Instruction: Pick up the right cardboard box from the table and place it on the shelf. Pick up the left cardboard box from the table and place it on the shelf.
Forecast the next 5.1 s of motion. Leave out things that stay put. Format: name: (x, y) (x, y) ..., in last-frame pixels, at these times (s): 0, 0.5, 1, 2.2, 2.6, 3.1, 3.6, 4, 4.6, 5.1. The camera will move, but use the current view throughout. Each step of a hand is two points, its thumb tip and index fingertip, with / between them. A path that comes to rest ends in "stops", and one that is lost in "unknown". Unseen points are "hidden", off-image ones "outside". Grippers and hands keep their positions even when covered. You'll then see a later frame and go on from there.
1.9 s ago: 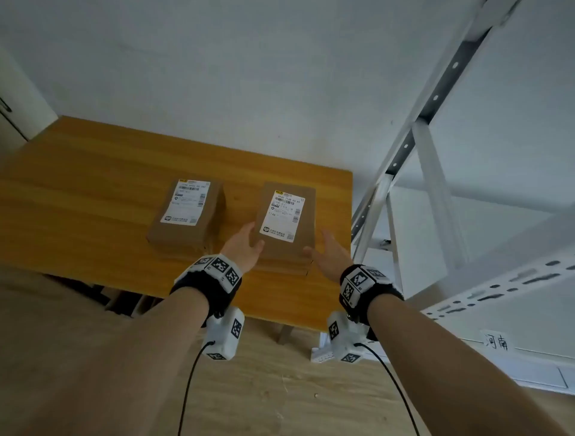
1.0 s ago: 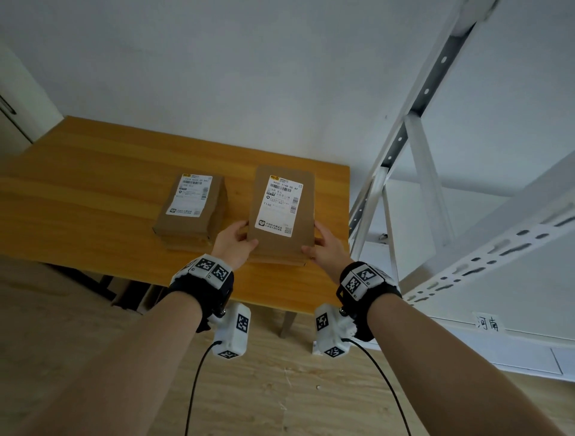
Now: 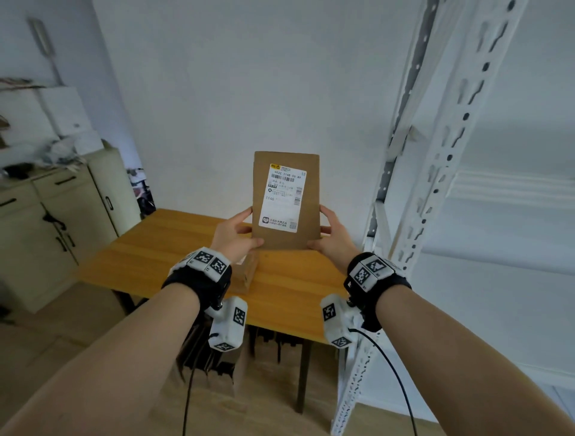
larger cardboard box with label: (286, 200) (310, 223) (436, 305) outside outside (560, 131) stops
left hand: (263, 245)/(251, 207) (286, 290)/(269, 235) outside/(388, 342) outside outside (564, 109)/(572, 112) (562, 113)/(542, 99) (572, 180)/(549, 164) outside outside/(437, 426)
right hand: (307, 246)/(317, 207) (341, 291)/(351, 236) outside/(514, 334) outside outside outside outside outside outside outside/(527, 405)

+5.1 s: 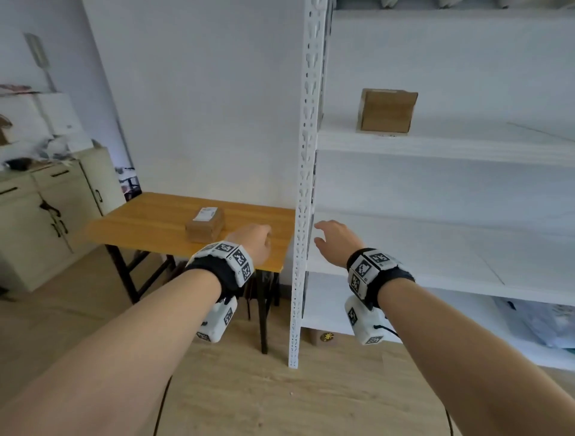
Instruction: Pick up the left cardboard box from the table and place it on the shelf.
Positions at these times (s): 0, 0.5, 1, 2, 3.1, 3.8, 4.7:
smaller cardboard box with label: (206, 224) (206, 224) (206, 224) (205, 220) (206, 195) (221, 199) (308, 244)
left hand: (270, 239)/(272, 231) (213, 234)/(217, 228) (182, 216)/(185, 215) (190, 220)/(192, 219) (187, 204)/(188, 200) (201, 212)/(204, 205) (285, 264)/(282, 248)
right hand: (319, 236)/(315, 224) (258, 238)/(258, 235) (218, 219)/(220, 218) (204, 223)/(216, 218) (208, 211)/(219, 199) (227, 218)/(237, 199) (318, 270)/(329, 245)

